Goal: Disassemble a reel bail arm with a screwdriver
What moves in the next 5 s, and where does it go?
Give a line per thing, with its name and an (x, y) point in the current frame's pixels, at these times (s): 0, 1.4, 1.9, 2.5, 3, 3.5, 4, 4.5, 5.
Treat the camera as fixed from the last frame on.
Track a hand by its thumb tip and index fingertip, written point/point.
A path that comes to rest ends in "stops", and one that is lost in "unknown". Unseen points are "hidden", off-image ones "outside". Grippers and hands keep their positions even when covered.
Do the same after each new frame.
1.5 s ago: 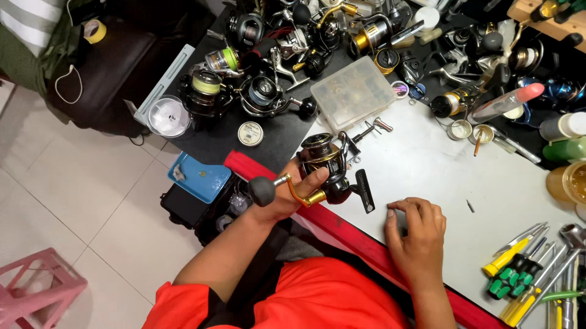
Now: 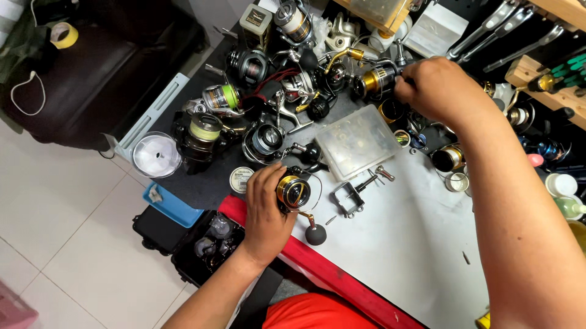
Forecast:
silver and black reel with gold spool: (377, 82) (526, 324) outside (564, 325) (538, 291) (551, 289) (577, 326) (548, 295) (551, 274)
green-handled thin screwdriver: hidden outside outside outside outside outside (539, 322) (527, 314) (516, 307)
short silver handle shaft: hidden hidden (562, 327) outside (520, 308) (541, 305) outside (518, 319) (516, 292)
left hand: (296, 202)/(282, 169) outside/(491, 292) (567, 315)/(539, 283) (541, 315)/(525, 310) (513, 267)/(514, 276) (533, 279)/(523, 284) outside/(535, 292) (521, 258)/(525, 292) (510, 235)/(522, 257)
right hand: (398, 84)/(413, 92) outside outside outside outside outside outside/(522, 323) outside/(539, 322) (512, 296)/(521, 285)

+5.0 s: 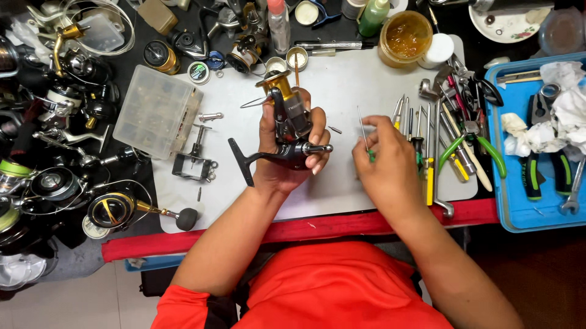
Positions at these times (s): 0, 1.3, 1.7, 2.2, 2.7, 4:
silver and black reel with gold spool: (289, 119) (324, 129) (324, 129) (314, 125) (290, 116) (274, 173)
green-handled thin screwdriver: (368, 148) (441, 162) stops
short silver handle shaft: (319, 148) (348, 159) (348, 161) (368, 146) hidden (322, 112)
left hand: (264, 103)/(306, 109) (323, 115)/(336, 104) (321, 111)/(330, 123) (311, 112)/(318, 113) (296, 115)/(298, 98) (285, 187)/(281, 152)
right hand: (362, 140)/(364, 123) (347, 152)/(349, 165) (349, 164)/(357, 157) (366, 153)/(372, 147) (327, 115)/(328, 114) (323, 178)/(319, 171)

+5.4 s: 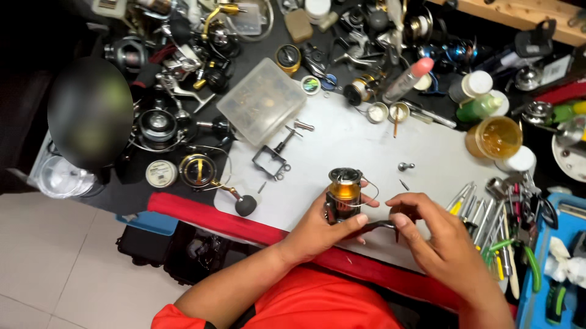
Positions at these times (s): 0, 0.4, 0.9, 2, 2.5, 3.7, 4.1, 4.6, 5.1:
silver and black reel with gold spool: (345, 196) (306, 200) (303, 197) (300, 197) (299, 197) (374, 217) (375, 215) (360, 211) (355, 200)
left hand: (364, 217)/(366, 186) (319, 217)/(322, 202) (310, 211)/(317, 189) (309, 208)/(316, 186) (307, 211)/(315, 185) (351, 216)/(364, 194) (363, 232)/(373, 209) (368, 241)/(358, 204) (363, 224)/(343, 188)
right hand: (398, 219)/(391, 209) (263, 87)/(261, 73) (216, 21)/(215, 18) (187, 36)/(176, 27) (318, 129)/(313, 119) (390, 254)/(390, 246) (392, 257)/(387, 245) (379, 246)/(375, 236) (378, 235)/(373, 223)

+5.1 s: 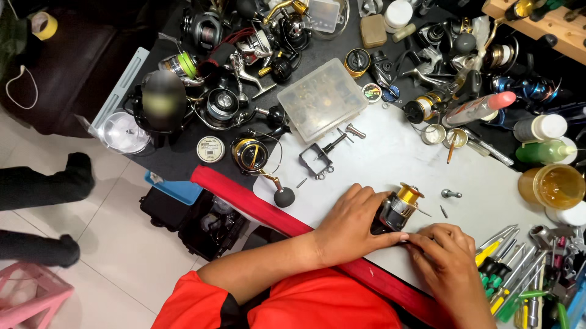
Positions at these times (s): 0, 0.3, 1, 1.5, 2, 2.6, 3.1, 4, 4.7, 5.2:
black and gold spinning reel: (250, 154) (250, 154) (250, 154) (250, 154) (251, 159) (280, 185) (271, 209) (314, 219) (341, 232) (340, 234)
gold crank handle with black knob: (277, 186) (277, 186) (277, 186) (277, 186) (274, 187) (324, 226) (340, 233) (332, 274) (362, 303) (347, 287)
left hand: (406, 238)/(389, 198) (387, 237)/(384, 191) (362, 244)/(367, 199) (242, 194)/(223, 170) (261, 169)/(244, 140) (304, 200)/(287, 183) (302, 221)/(282, 206) (334, 245)/(320, 210) (360, 260)/(345, 226) (359, 264)/(343, 232)
right hand: (409, 251)/(406, 238) (413, 253)/(406, 234) (324, 137)/(321, 120) (290, 167)/(291, 160) (269, 189)/(278, 193) (312, 224)/(310, 234) (336, 221)/(318, 240) (326, 307)/(334, 297) outside (344, 319)/(356, 323)

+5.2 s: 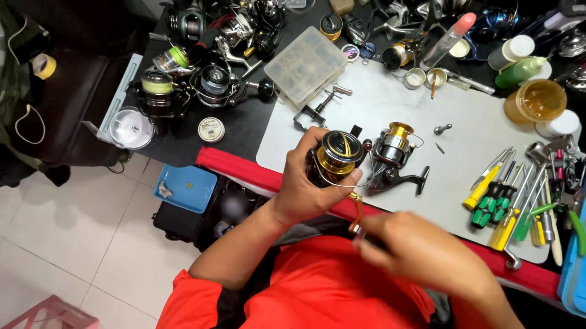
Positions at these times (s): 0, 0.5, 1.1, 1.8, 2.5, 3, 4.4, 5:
black and gold spinning reel: (338, 156) (335, 158) (331, 162) (338, 170) (335, 187) (324, 197) (272, 135) (267, 135)
gold crank handle with black knob: (357, 219) (385, 189) (384, 191) (391, 202) (367, 226) (355, 228) (511, 209) (495, 195)
left hand: (359, 174)/(339, 149) (358, 175)/(339, 151) (354, 179)/(337, 153) (358, 188)/(339, 164) (358, 200)/(333, 173) (347, 216)/(325, 184) (292, 145)/(282, 118) (344, 155)/(341, 135)
right hand: (359, 248)/(372, 251) (399, 189)/(402, 193) (399, 192)/(400, 195) (405, 203)/(403, 210) (371, 244)/(372, 249) (366, 241)/(351, 251) (497, 205)/(503, 196) (492, 207)/(494, 177)

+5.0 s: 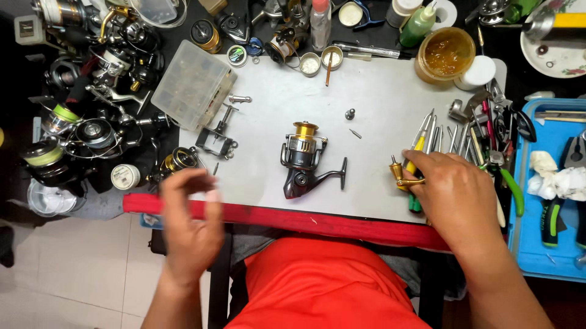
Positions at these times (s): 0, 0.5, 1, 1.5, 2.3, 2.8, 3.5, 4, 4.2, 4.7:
gold crank handle with black knob: (405, 178) (411, 199) (392, 189) (318, 200) (356, 233) (356, 228) (343, 224) (337, 222) (347, 203) (346, 204)
silver and black reel with gold spool: (302, 158) (307, 149) (281, 152) (279, 157) (317, 164) (324, 164) (305, 167) (301, 158) (304, 163) (298, 162)
left hand: (211, 192)/(203, 173) (323, 164)/(281, 116) (269, 155)/(296, 124) (251, 144)/(319, 124) (322, 194)/(334, 129) (332, 192)/(340, 126) (308, 187)/(317, 161) (311, 177)/(314, 137) (307, 188)/(317, 147) (303, 187)/(324, 144)
right hand: (414, 185)/(409, 153) (412, 215)/(412, 203) (391, 208)/(384, 190) (317, 207)/(305, 204) (344, 197)/(344, 229) (351, 198)/(348, 227) (344, 250)/(338, 235) (343, 251)/(345, 265) (374, 190)/(370, 206) (368, 193)/(373, 206)

